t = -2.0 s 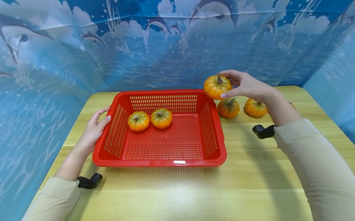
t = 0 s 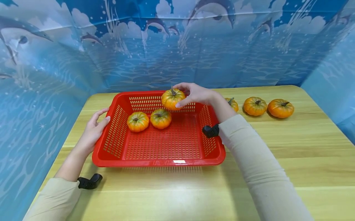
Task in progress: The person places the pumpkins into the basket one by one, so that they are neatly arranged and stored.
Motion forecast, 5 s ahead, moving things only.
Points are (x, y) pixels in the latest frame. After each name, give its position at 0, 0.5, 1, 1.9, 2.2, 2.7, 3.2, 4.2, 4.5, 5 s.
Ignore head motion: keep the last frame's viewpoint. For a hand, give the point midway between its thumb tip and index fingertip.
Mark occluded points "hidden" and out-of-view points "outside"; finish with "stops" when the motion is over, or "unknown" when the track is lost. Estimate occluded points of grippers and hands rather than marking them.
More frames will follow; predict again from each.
small orange pumpkin: (174, 99) (180, 113) (180, 118) stops
right hand: (180, 97) (184, 109) (184, 115) (185, 117) (186, 116) (187, 108) (192, 97) (226, 81) (242, 81) (265, 81)

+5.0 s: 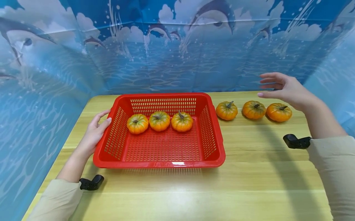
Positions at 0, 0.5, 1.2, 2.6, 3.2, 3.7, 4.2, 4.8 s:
small orange pumpkin: (278, 112) (278, 112) (278, 112) (278, 112) (277, 111) (277, 109) (279, 105) hidden
right hand: (264, 85) (282, 87) (298, 96) (288, 108) (285, 107) (285, 106) (287, 102) unknown

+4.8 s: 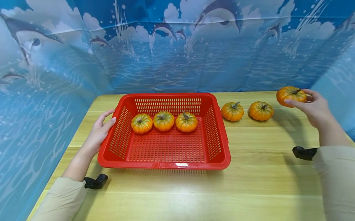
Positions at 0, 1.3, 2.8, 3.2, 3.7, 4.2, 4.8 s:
small orange pumpkin: hidden (260, 82) (211, 87) (199, 87) (185, 92) (171, 98) (154, 117)

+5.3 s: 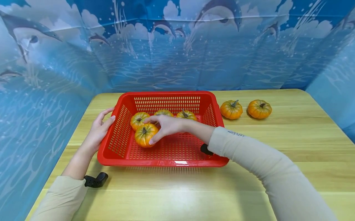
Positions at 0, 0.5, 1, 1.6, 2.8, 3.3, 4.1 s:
small orange pumpkin: (147, 135) (145, 140) (143, 142) (135, 145) stops
right hand: (152, 132) (149, 138) (147, 141) (140, 144) (148, 132) (162, 114) (211, 98)

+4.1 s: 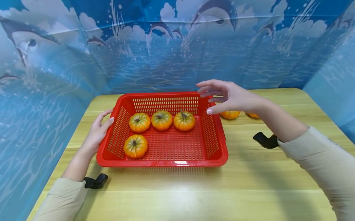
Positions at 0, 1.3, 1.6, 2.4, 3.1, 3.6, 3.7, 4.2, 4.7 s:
small orange pumpkin: (254, 114) (254, 114) (254, 114) (254, 114) (257, 108) (260, 105) (260, 104) (256, 98) (248, 96)
right hand: (208, 97) (273, 100) (276, 103) (266, 105) (263, 104) (264, 102) (264, 101) (260, 96) (253, 93)

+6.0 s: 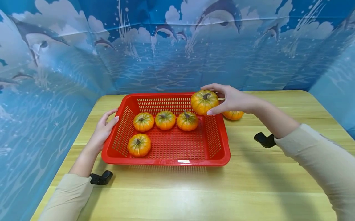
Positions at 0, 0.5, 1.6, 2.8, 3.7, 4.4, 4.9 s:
small orange pumpkin: (204, 103) (185, 106) (160, 120) (162, 143) (166, 142) stops
right hand: (210, 100) (190, 104) (163, 119) (165, 143) (168, 123) (197, 98) (231, 91)

